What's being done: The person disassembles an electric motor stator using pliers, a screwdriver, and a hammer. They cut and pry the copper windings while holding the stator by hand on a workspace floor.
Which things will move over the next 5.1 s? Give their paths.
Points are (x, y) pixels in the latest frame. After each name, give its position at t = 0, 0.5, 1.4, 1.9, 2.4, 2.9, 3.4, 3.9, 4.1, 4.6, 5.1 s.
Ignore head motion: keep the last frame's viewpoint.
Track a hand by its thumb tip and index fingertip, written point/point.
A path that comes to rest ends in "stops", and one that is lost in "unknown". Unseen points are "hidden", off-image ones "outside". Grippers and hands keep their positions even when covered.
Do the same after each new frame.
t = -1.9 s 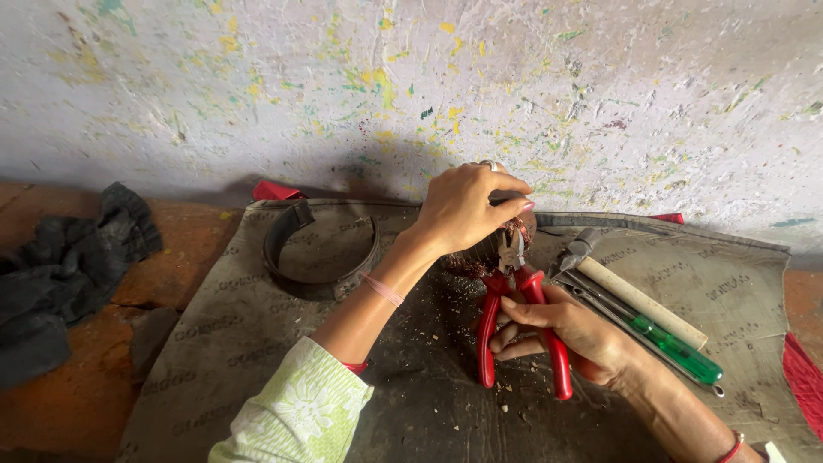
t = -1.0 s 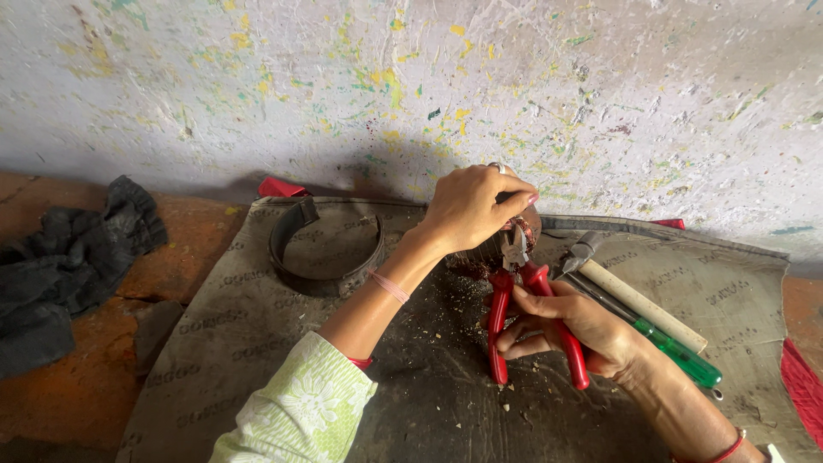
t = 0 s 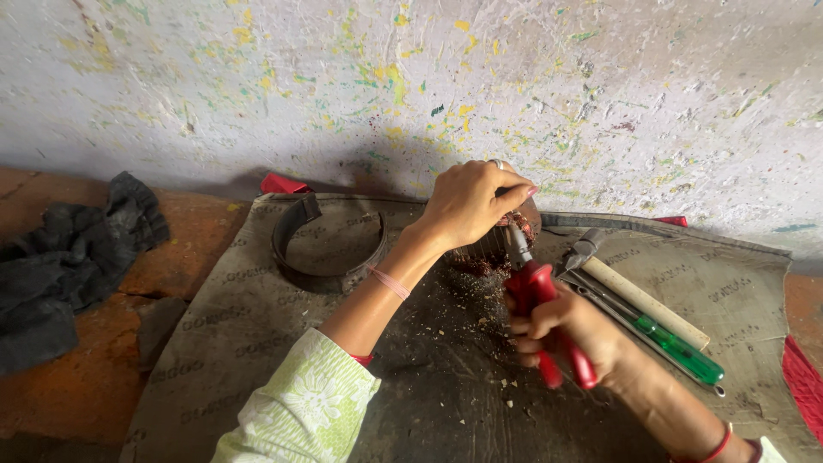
red-handled pliers: (536, 288) (538, 269) (541, 285) (524, 289) (527, 283) (527, 283) (531, 287) (536, 292) (545, 279) (543, 280) (521, 287)
left hand: (531, 191)/(529, 189) (522, 183)/(521, 182) (524, 176)/(516, 183) (519, 188)/(519, 180) (527, 191)/(517, 184) (530, 198)/(524, 192) (532, 200)/(527, 192) (525, 196)/(521, 191) (523, 191)/(517, 187) stops
right hand: (529, 327)/(517, 303) (549, 277)/(551, 260) (523, 322)/(513, 294) (530, 306)/(505, 300) (533, 294)/(507, 287) (541, 291)/(502, 289) (561, 348)/(495, 294) (539, 336)/(529, 300) (559, 304)/(547, 267) (532, 299)/(541, 307) (531, 292)/(494, 293)

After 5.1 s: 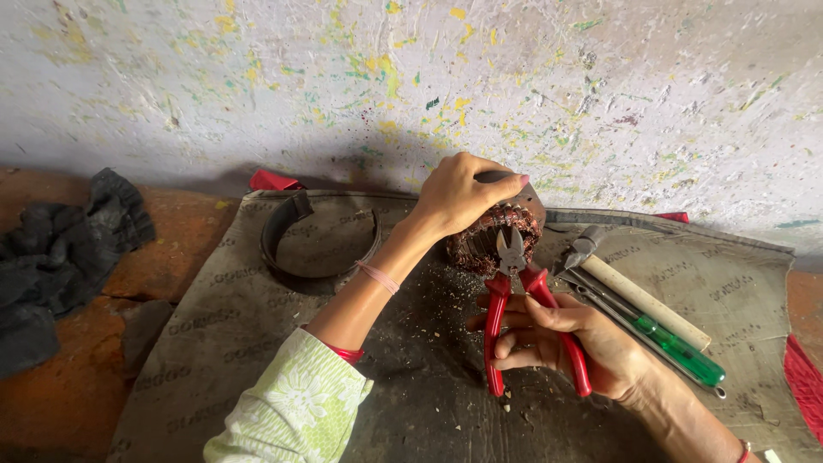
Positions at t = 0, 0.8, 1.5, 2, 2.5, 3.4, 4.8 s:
red-handled pliers: (519, 291) (527, 286) (529, 291) (535, 293) (545, 292) (553, 291) (538, 294)
left hand: (525, 186)/(515, 187) (525, 192)/(514, 186) (527, 207)/(520, 196) (535, 212)/(522, 198) (533, 212)/(525, 199) (528, 204)/(524, 192) (537, 205)/(528, 198)
right hand: (530, 296)/(491, 297) (536, 292)/(498, 286) (533, 300)/(486, 290) (530, 313)/(494, 302) (522, 323)/(525, 314) (537, 306)/(546, 323) (536, 295)/(517, 298)

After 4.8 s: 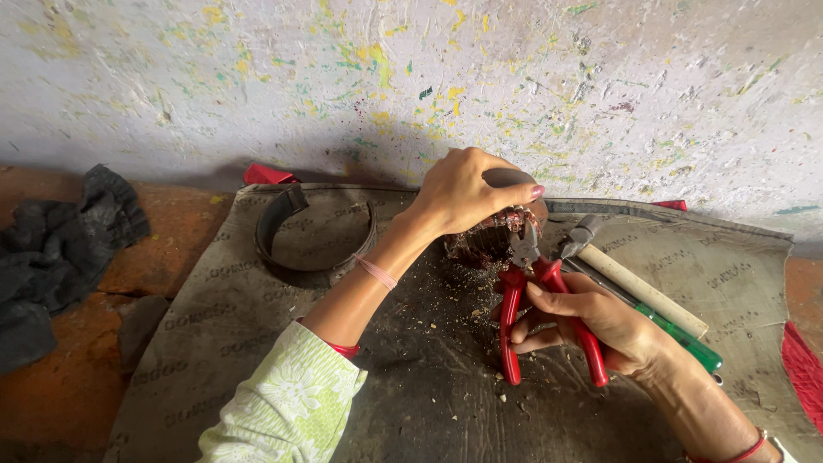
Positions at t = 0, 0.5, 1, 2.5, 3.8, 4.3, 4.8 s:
red-handled pliers: (536, 286) (536, 288) (549, 273) (657, 183) (553, 212) (710, 139) (581, 174)
left hand: (535, 196)/(527, 189) (535, 193)/(525, 187) (531, 193)/(522, 188) (504, 144)/(503, 179) (487, 139)/(485, 182) (490, 141)/(477, 185) (490, 143)/(478, 190)
right hand: (535, 287)/(516, 289) (535, 286)/(514, 292) (539, 294)/(549, 274) (626, 205)/(630, 181) (550, 189)/(557, 168) (656, 126)/(656, 115) (590, 157)/(587, 159)

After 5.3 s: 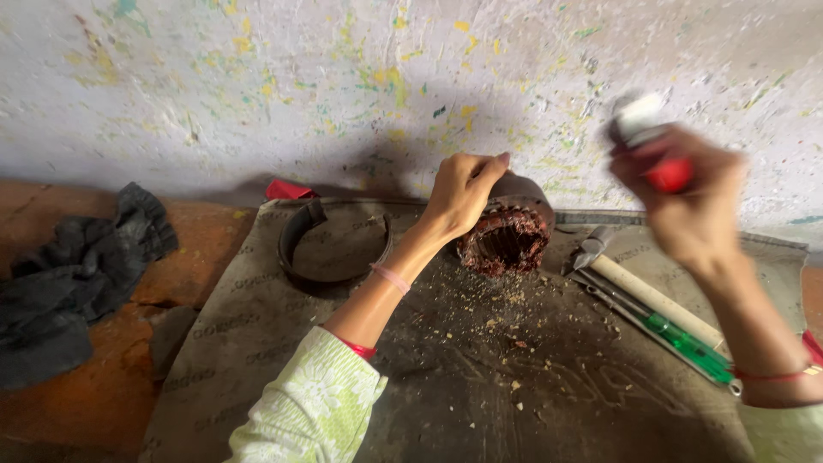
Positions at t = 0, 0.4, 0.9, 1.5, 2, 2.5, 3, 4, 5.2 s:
red-handled pliers: (656, 154) (665, 172) (674, 215) (545, 353) (555, 364) stops
wooden-handled hammer: (630, 286) (630, 286) (630, 286) (630, 286) (645, 292) (710, 214) (732, 245) (666, 266) (677, 261)
green-handled screwdriver: (660, 325) (660, 325) (660, 325) (660, 325) (660, 325) (678, 330) (677, 137) (563, 124) (562, 137)
motor stator with copper windings: (507, 225) (503, 227) (506, 228) (514, 234) (548, 245) (523, 232) stops
left hand: (505, 158)/(482, 199) (498, 155)/(490, 197) (497, 154)/(500, 191) (516, 166)/(488, 202) (565, 176)/(560, 172) (651, 314)/(644, 319) (677, 182)/(677, 156) (568, 120)/(575, 98) (582, 138)/(580, 130)
right hand: (617, 155)/(620, 154) (639, 171)/(628, 169) (617, 244)/(616, 247) (557, 387)/(563, 339) (643, 299)/(656, 287) (706, 212)/(685, 242) (706, 258)/(701, 282) (667, 276)/(666, 302) (678, 274)/(673, 287)

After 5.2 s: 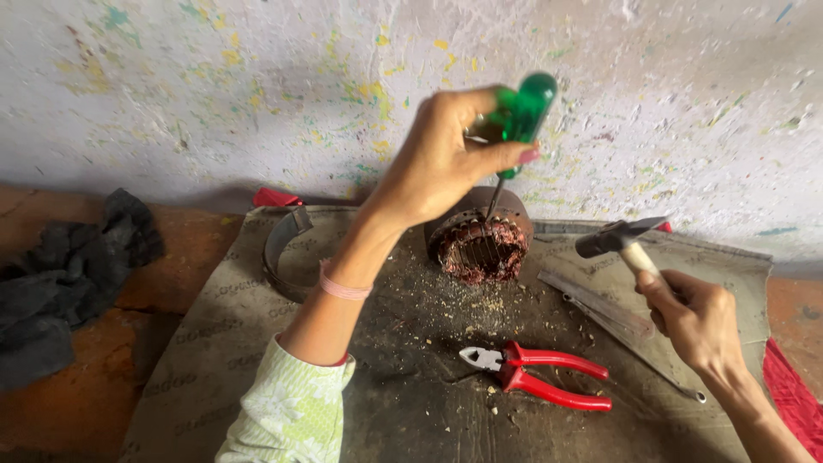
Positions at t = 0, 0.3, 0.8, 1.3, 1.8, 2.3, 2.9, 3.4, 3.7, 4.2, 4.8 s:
wooden-handled hammer: (642, 266) outside (737, 39) (720, 70) (674, 149) (573, 271) (575, 285) stops
green-handled screwdriver: (513, 149) (526, 154) (525, 151) (519, 160) (519, 157) (526, 155) (513, 182) (607, 248) (622, 248) (623, 241) (602, 188)
left hand: (536, 150)/(535, 142) (543, 168)/(543, 153) (552, 175)/(564, 145) (543, 173)/(558, 132) (544, 163)/(548, 149) (548, 170)/(557, 128) (536, 184)/(522, 173) (568, 217)/(576, 126) (519, 170)/(502, 153) (518, 205)/(508, 197) (517, 203)/(510, 202)
right hand: (645, 279)/(642, 292) (744, 214)/(736, 189) (753, 58)/(744, 24) (738, 113)/(745, 37) (674, 172)/(682, 145) (569, 284)/(578, 261) (549, 281)/(565, 239) (639, 250)/(621, 232) (655, 250)/(643, 235) (662, 241)/(651, 234) (606, 199)/(614, 186)

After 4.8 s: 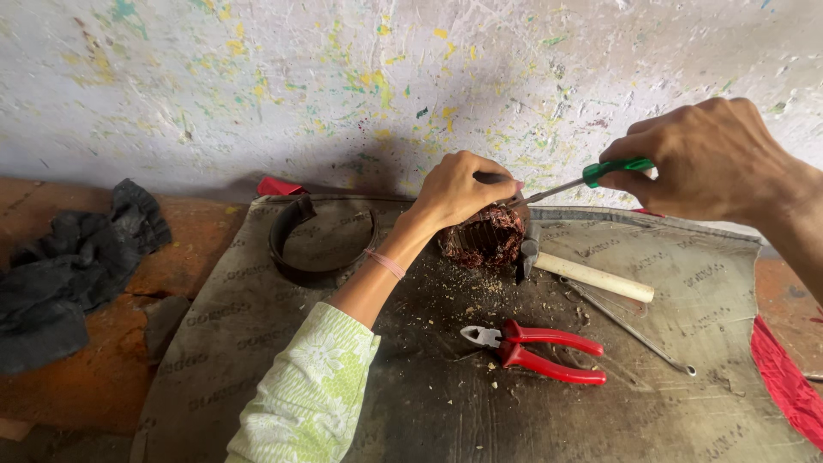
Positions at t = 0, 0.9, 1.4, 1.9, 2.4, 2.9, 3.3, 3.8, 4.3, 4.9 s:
green-handled screwdriver: (598, 174) (527, 181) (598, 149) (583, 149) (571, 146) (568, 154) (574, 156) (590, 176) (612, 207) (605, 218)
left hand: (517, 190)/(509, 189) (500, 164)/(497, 175) (504, 168)/(496, 194) (506, 171)/(491, 198) (508, 176)/(503, 196) (524, 185)/(516, 198) (505, 171)/(503, 189) (519, 177)/(511, 175) (523, 190)/(501, 207) (497, 177)/(484, 198)
right hand: (602, 185)/(609, 173) (577, 61)/(558, 121) (743, 59)/(679, 119) (703, 57)/(658, 116) (681, 36)/(645, 108) (632, 42)/(634, 109) (656, 70)/(650, 121) (627, 147)/(631, 159) (605, 221)/(611, 209) (592, 229)/(603, 219)

